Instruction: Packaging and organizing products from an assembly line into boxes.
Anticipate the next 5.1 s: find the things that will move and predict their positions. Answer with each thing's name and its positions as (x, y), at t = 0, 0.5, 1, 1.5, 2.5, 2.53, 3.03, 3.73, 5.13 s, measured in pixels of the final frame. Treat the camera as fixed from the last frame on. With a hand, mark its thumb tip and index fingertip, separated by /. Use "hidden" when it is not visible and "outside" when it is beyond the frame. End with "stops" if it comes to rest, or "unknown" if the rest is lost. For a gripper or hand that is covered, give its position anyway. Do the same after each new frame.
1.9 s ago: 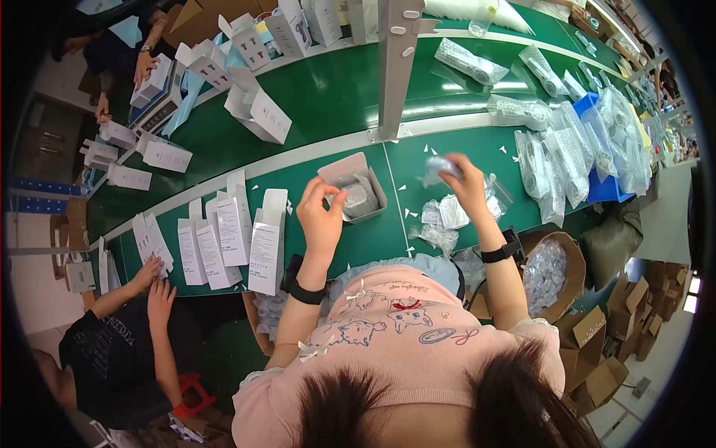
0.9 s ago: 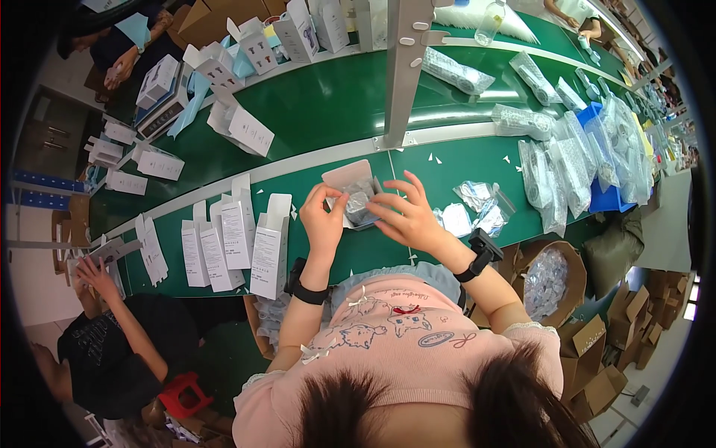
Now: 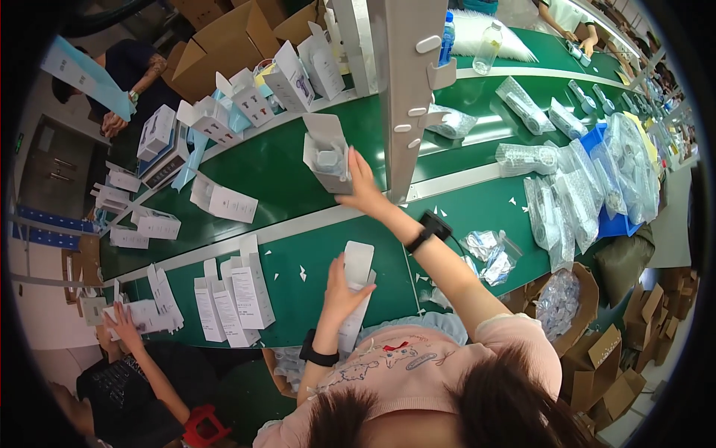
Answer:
white product box: (328, 156) (243, 216) stops
white product box: (356, 291) (348, 278) (365, 229) (371, 240) (361, 269) (358, 270) (347, 265) (309, 154) (221, 199)
white product box: (251, 291) (251, 291) (251, 291) (251, 291) (251, 291) (251, 291) (251, 291) (317, 291) (376, 233)
bubble-wrapped product: (450, 121) (447, 122) (454, 159) (380, 261) (364, 300) (361, 301) hidden hidden hidden
bubble-wrapped product: (524, 105) (524, 105) (524, 105) (524, 105) (524, 105) (524, 105) (524, 105) (524, 105) (460, 198)
small clear accessory bag: (328, 160) (291, 171) (291, 171) hidden hidden hidden hidden hidden hidden
small clear accessory bag: hidden hidden hidden (502, 273) (481, 245) (477, 245) (350, 276) (312, 157) hidden
left hand: (365, 286)/(342, 256) (355, 281)/(332, 250) (378, 258)/(353, 235) (388, 248)/(359, 237) (351, 252)/(342, 256) (350, 251)/(340, 254) (339, 247)/(332, 248) (327, 303)/(319, 275) (390, 262)/(360, 241)
right hand: (339, 196)/(348, 151) (411, 126)/(416, 113) (468, 142)/(465, 123) (367, 239)/(366, 215) (487, 251)/(495, 239) (483, 250)/(492, 237) (373, 270)/(359, 266) (321, 185)/(332, 143) (477, 190)/(500, 164)

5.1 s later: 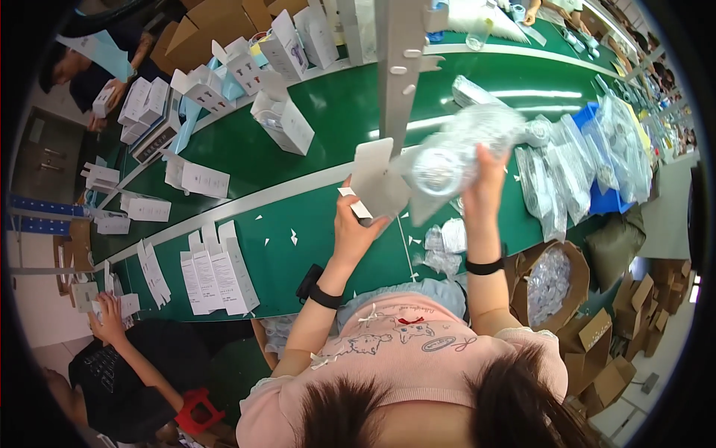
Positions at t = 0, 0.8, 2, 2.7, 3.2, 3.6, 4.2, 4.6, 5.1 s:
white product box: (375, 188) (363, 240) (349, 239) (321, 99) (238, 148) stops
white product box: (234, 276) (234, 276) (234, 276) (336, 256) (334, 234) (372, 185) (364, 214) (372, 225) (345, 212)
bubble-wrapped product: (459, 157) (366, 237) hidden hidden hidden hidden hidden hidden hidden
bubble-wrapped product: (475, 94) (475, 94) (475, 94) (475, 94) (475, 94) (381, 108) (377, 163) (380, 213) (359, 228)
small clear accessory bag: hidden (468, 204) (355, 242) (320, 109) (306, 108) (306, 108) hidden hidden hidden
left hand: (387, 222)/(357, 199) (370, 252)/(333, 233) (327, 231)/(320, 223) (353, 267)/(328, 236) (342, 243)/(308, 212) (380, 215)/(352, 176) (372, 202)/(332, 191) (382, 236)/(346, 222) (361, 231)/(323, 219)
right hand: (476, 146)/(497, 126) (472, 209)/(484, 194) (376, 255)/(364, 231) (324, 139)/(344, 100) (405, 143)/(402, 119) (394, 117)/(389, 93) (372, 169)/(400, 141) (382, 218)/(381, 188) (456, 238)/(459, 216)

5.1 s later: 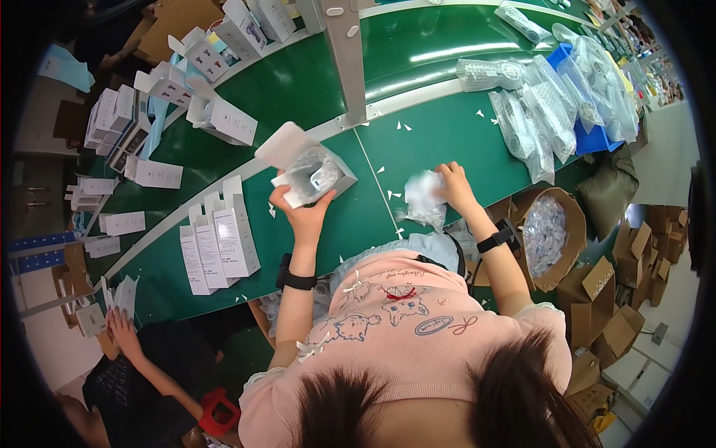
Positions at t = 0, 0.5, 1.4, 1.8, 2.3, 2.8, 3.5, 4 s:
white product box: (310, 170) (316, 161) (311, 162) (287, 117) (187, 145) stops
white product box: (235, 235) (235, 235) (235, 235) (261, 221) (310, 228) (332, 137) (309, 157) (327, 168)
bubble-wrapped product: (490, 75) (490, 75) (490, 75) (490, 75) (490, 75) (474, 73) (326, 131) (329, 172)
small clear accessory bag: (424, 188) (346, 163) (320, 161) (297, 119) hidden hidden hidden hidden
left hand: (333, 191)/(291, 183) (314, 173)/(302, 174) (257, 193)/(235, 180) (278, 233)/(252, 204) (315, 219)/(287, 195) (348, 170)/(314, 137) (349, 175)/(305, 172) (342, 184)/(305, 166)
right hand: (438, 189)/(438, 165) (368, 160)/(362, 141) (339, 198)/(322, 158) (309, 153)/(306, 102) (381, 164)/(369, 156) (471, 79)/(465, 61) (347, 151)/(335, 113) (409, 178)/(404, 152)

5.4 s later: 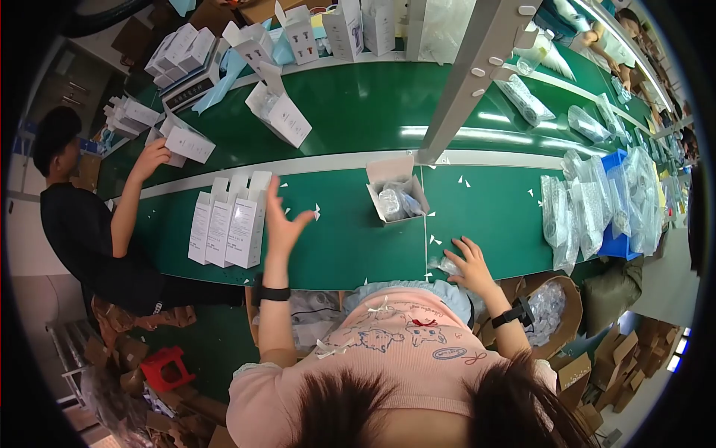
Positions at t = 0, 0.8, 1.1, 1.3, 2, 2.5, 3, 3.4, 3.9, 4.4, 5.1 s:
white product box: (396, 193) (344, 93) (318, 109) (318, 109) (318, 109) (318, 109) (318, 109) (318, 109) hidden hidden hidden
white product box: (246, 225) (246, 225) (246, 225) (251, 229) (320, 235) stops
white product box: (222, 226) (222, 226) (222, 226) (226, 228) (286, 241) stops
white product box: (201, 224) (201, 224) (201, 224) (205, 222) (258, 230) stops
bubble-wrapped product: (524, 99) (524, 99) (524, 99) (524, 99) (524, 99) (524, 99) (460, 80) (538, 230) stops
bubble-wrapped product: (588, 123) (588, 123) (588, 123) (588, 123) (588, 123) (588, 123) (588, 123) (588, 123) (527, 126) (508, 187) (508, 187)
small clear accessory bag: (407, 203) (356, 97) (352, 98) hidden hidden hidden hidden hidden hidden hidden hidden
small clear accessory bag: (449, 265) (448, 249) (451, 252) (447, 248) (375, 207) stops
left hand: (319, 213)/(280, 179) (367, 118)/(330, 105) (279, 167)/(263, 153) (215, 208)/(191, 205) (295, 216)/(264, 193) (468, 199)/(467, 163) (477, 115)/(477, 103) (537, 185)/(543, 161) (522, 128)/(513, 104) (508, 188)/(507, 160) (533, 295)/(528, 279)
right hand: (452, 277)/(448, 253) (456, 259)/(455, 243) (461, 261)/(460, 244) (456, 258)/(455, 240) (397, 230)/(417, 216) (423, 272)/(432, 251) (465, 304)/(469, 295) (487, 305)/(491, 298) (455, 345)/(459, 341) (456, 359)/(462, 354) (522, 334)/(516, 343)

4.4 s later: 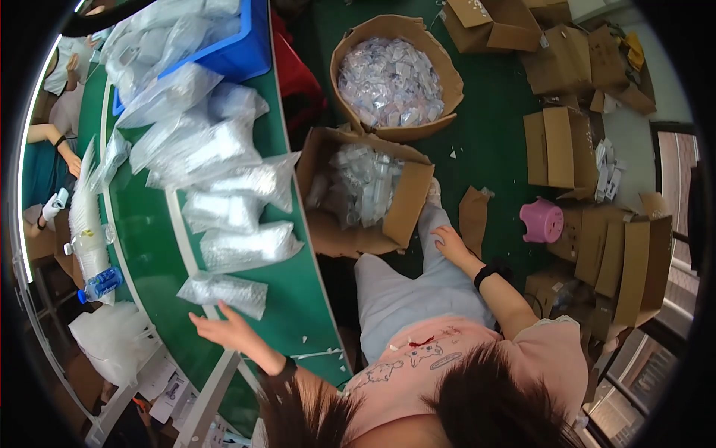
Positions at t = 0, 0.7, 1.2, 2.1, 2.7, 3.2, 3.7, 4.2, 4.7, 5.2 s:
bunch of clear accessory bags: hidden (390, 105) (388, 108) (399, 72) (416, 26) (389, 157) (274, 406) (264, 376) (272, 402) (280, 438)
left hand: (219, 298)/(194, 311) (359, 98)/(340, 107) (375, 98)/(359, 101) (397, 76)/(380, 68) (426, 43)/(398, 29) (384, 136)/(318, 121) (281, 376)/(259, 372) (291, 351)/(263, 358) (303, 389)/(276, 396) (325, 397)/(299, 408)
right hand: (435, 241)/(430, 231) (413, 92)/(426, 94) (394, 94)/(401, 97) (406, 62)/(404, 63) (423, 23)/(414, 22) (368, 70)/(337, 66) (254, 356)/(244, 343) (256, 307)/(241, 296) (240, 312)/(225, 305) (229, 358)/(216, 358)

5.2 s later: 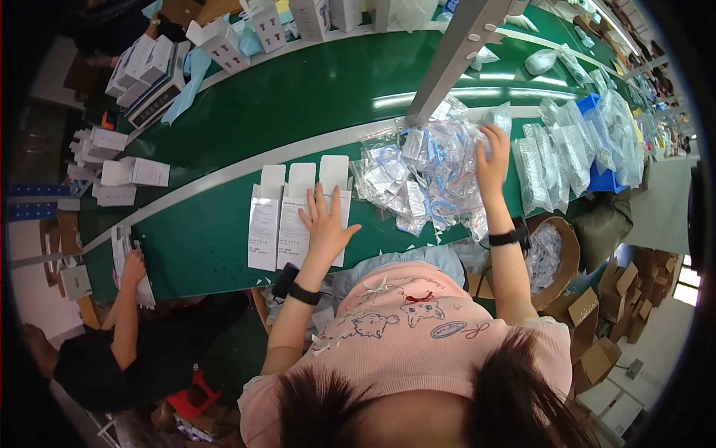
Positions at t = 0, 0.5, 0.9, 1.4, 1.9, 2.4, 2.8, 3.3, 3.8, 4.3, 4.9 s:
white product box: (331, 213) (312, 210) (320, 215) (329, 222) (337, 153) (331, 164) (333, 180) (322, 189) stops
bubble-wrapped product: (483, 57) (483, 57) (483, 57) (434, 50) (516, 80) (351, 132) (343, 186) (330, 192) hidden hidden hidden
bunch of clear accessory bags: (423, 177) (426, 180) (438, 176) stops
small clear accessory bag: hidden hidden hidden hidden hidden hidden (384, 167) (381, 178) (332, 197) (328, 198) (324, 193)
left hand: (356, 227)/(338, 192) (332, 212)/(310, 186) (328, 199)/(306, 178) (331, 216)/(308, 185) (345, 174)/(321, 141) (352, 187)/(319, 176) (350, 205)/(316, 200) (335, 205)/(322, 196) (313, 195)/(305, 196) (312, 196)/(305, 195) (306, 195)/(298, 190)
right hand: (480, 142)/(482, 128) (448, 132)/(446, 124) (464, 118)/(464, 111) (431, 49)/(435, 32) (519, 59)/(536, 43) (349, 149)/(373, 108) (373, 186)/(368, 162) (389, 181)/(389, 166) (350, 198)/(339, 190) (351, 194)/(343, 188) (354, 217)/(335, 199)

